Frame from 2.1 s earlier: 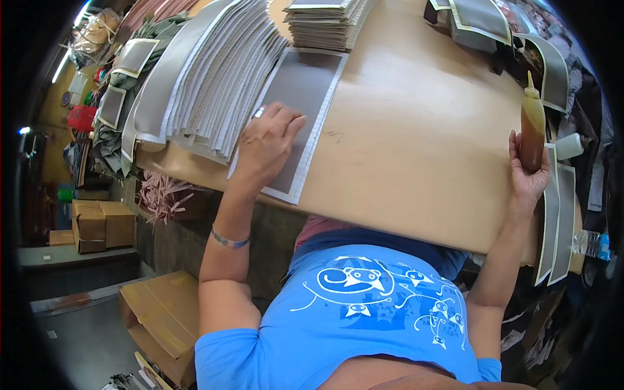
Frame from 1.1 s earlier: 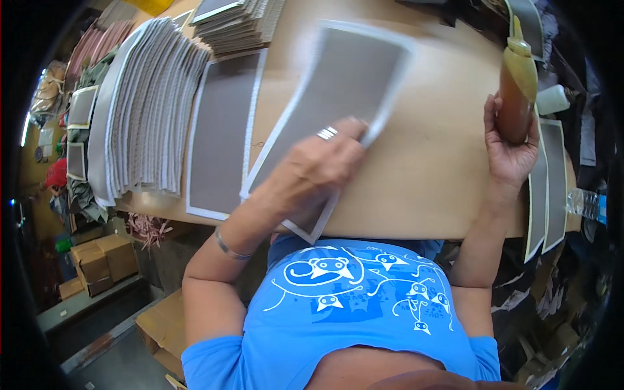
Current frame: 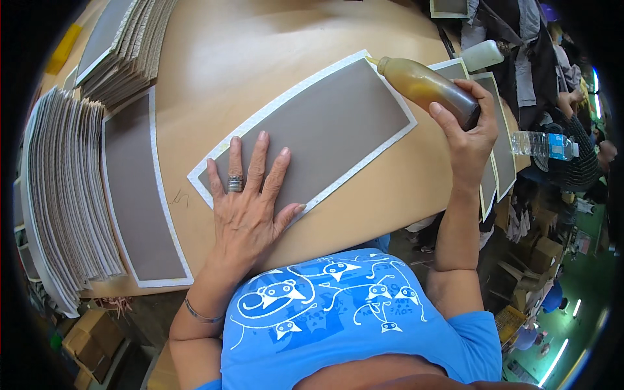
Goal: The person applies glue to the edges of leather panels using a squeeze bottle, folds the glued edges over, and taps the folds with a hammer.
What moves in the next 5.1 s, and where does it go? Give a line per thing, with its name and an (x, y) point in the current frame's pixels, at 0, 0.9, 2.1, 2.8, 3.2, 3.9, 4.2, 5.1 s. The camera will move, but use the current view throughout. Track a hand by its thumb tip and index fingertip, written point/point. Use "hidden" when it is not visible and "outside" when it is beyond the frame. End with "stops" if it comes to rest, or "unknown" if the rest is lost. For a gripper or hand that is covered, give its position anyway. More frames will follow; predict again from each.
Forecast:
amber glue squeeze bottle: (429, 90) (427, 95) (415, 109) (381, 130) (375, 133) (351, 151) (349, 150) (260, 210)
left hand: (297, 206)/(283, 151) (299, 213)/(287, 158) (231, 233)/(217, 196) (245, 239)/(220, 204) (245, 238)/(220, 206) (244, 241)/(223, 205) (246, 241)/(223, 206) (251, 238)/(231, 212)
right hand: (437, 103)/(456, 84) (432, 110)/(455, 88) (420, 129)/(442, 106) (390, 150)/(412, 122) (387, 155)/(407, 125) (374, 173)/(390, 141) (372, 176)/(387, 142) (296, 231)/(275, 211)

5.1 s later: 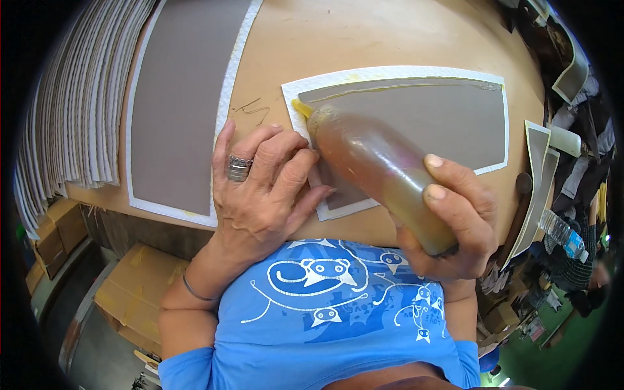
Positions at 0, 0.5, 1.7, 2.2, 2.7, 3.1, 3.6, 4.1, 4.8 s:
amber glue squeeze bottle: (378, 173) (377, 160) (447, 158) (466, 160) (520, 157) (528, 157) (500, 158) (467, 159) (409, 158)
left hand: (309, 189)/(312, 151) (312, 190)/(312, 150) (304, 189)/(309, 157) (305, 189)/(305, 158) (295, 185)/(300, 154) unknown
right hand: (393, 211)/(430, 192) (389, 199)/(424, 178) (454, 190)/(495, 177) (465, 190)/(506, 178) (518, 177)/(545, 173) (525, 173)/(549, 171) (494, 180)/(530, 173) (465, 189)/(507, 176) (416, 198)/(458, 174)

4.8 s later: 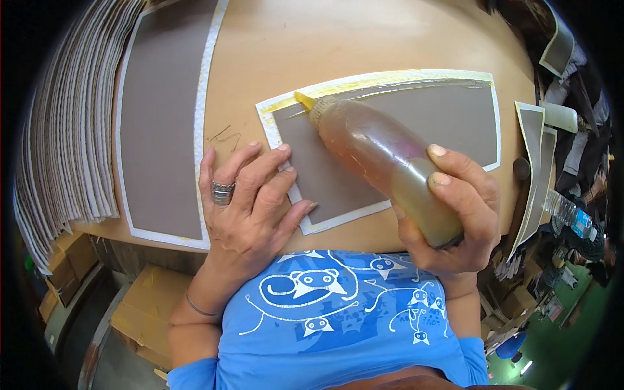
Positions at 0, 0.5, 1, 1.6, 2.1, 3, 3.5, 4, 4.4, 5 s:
amber glue squeeze bottle: (384, 164) (349, 170) (415, 166) (522, 146) (502, 145) (553, 163) (525, 148) (522, 118) (521, 109) (519, 102)
grey leather panel with white border: (385, 139) (385, 139) (385, 139) (385, 139) (385, 139) (367, 106) (375, 80) (380, 111) stops
left hand: (297, 207)/(290, 175) (299, 205)/(291, 172) (292, 204)/(287, 175) (297, 198)/(308, 180) (387, 160)/(416, 150) (470, 107)/(486, 100) (269, 42)/(275, 3) (274, 132)/(280, 90) (274, 137)/(280, 97) (273, 137)/(278, 97)
right hand: (401, 202)/(434, 177) (369, 209)/(391, 182) (423, 202)/(463, 179) (530, 173)/(537, 159) (492, 157)/(523, 155) (556, 201)/(551, 174) (536, 183)/(536, 163) (523, 132)/(543, 127) (520, 121)/(545, 113) (518, 114)/(545, 109)

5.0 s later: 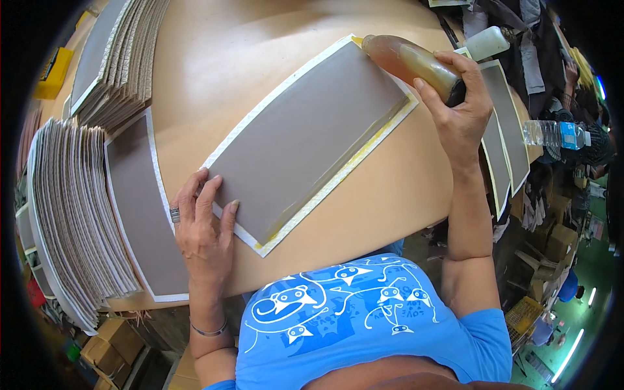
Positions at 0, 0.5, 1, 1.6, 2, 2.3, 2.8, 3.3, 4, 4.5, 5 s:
amber glue squeeze bottle: (413, 68) (407, 71) (409, 78) (415, 79) (364, 116) (364, 120) (295, 177) (259, 211) (326, 135) (406, 77) (365, 111)
right hand: (421, 80)/(441, 57) (415, 85)/(433, 61) (419, 92)/(436, 69) (422, 94)/(441, 70) (383, 131)/(398, 101) (381, 139)/(396, 105) (326, 191)/(309, 169) (296, 226)/(262, 210) (356, 154)/(347, 123) (419, 91)/(432, 65) (383, 127)/(394, 96)

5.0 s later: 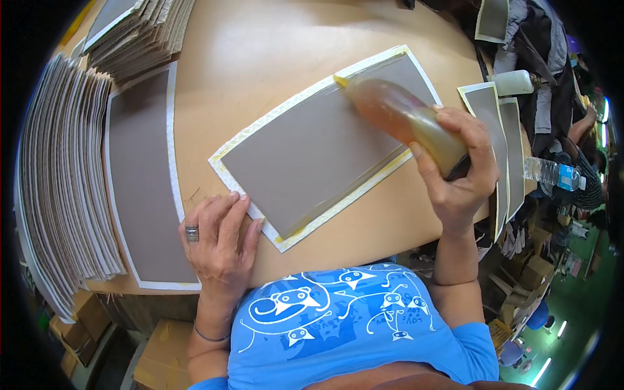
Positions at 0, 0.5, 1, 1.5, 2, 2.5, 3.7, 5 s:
amber glue squeeze bottle: (408, 123) (336, 162) (284, 204) (327, 184) (411, 135) (391, 149) (473, 103) (456, 108)
left hand: (249, 223)/(243, 200) (248, 223)/(242, 201) (252, 224)/(244, 201) (248, 224)/(243, 201) (251, 224)/(244, 200) (249, 224)/(245, 201) (242, 219)/(226, 190) unknown
right hand: (418, 142)/(442, 117) (363, 181)/(370, 153) (317, 226)/(301, 203) (354, 207)/(356, 186) (419, 161)/(438, 134) (405, 177)/(419, 147) (488, 123)/(497, 105) (476, 132)/(448, 105)

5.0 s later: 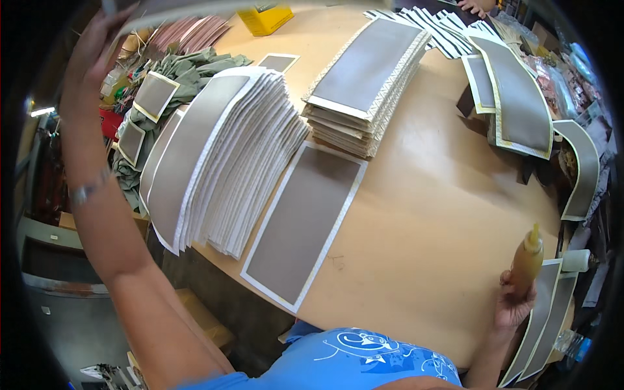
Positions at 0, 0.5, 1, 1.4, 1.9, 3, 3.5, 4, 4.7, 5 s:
amber glue squeeze bottle: (527, 265) (510, 261) (500, 263) (496, 262) (494, 262) (489, 259) (490, 259) (495, 258) (495, 236) (532, 238)
grey leather panel with white border: (244, 6) (316, 21) (325, 50) (322, 50) (325, 45) (325, 45) (325, 45) (325, 45) hidden hidden
grey leather panel with white border: (304, 222) (304, 222) (304, 222) (304, 222) (304, 222) (304, 222) (304, 222) (304, 222) (293, 219) (342, 234)
stack of grey panels with patterned edges: (363, 83) (363, 83) (363, 83) (363, 83) (363, 83) (363, 79) (362, 81) (373, 85) (357, 125) (357, 125)
left hand: outside (293, 36)/(284, 32) (296, 65)/(287, 67) (296, 69)/(287, 71) (286, 61)/(270, 63) (350, 53)/(346, 71) (352, 54)/(352, 71) (365, 61)/(364, 70) (324, 226)/(336, 210) (356, 258)/(377, 239)
right hand: (531, 286)/(523, 262) (514, 277)/(510, 244) (510, 274)/(506, 245) (510, 273)/(505, 246) (510, 273)/(503, 245) (509, 271)/(501, 242) (510, 271)/(501, 242) (513, 269)/(502, 243) (516, 258)/(498, 234) (540, 271)/(530, 245)

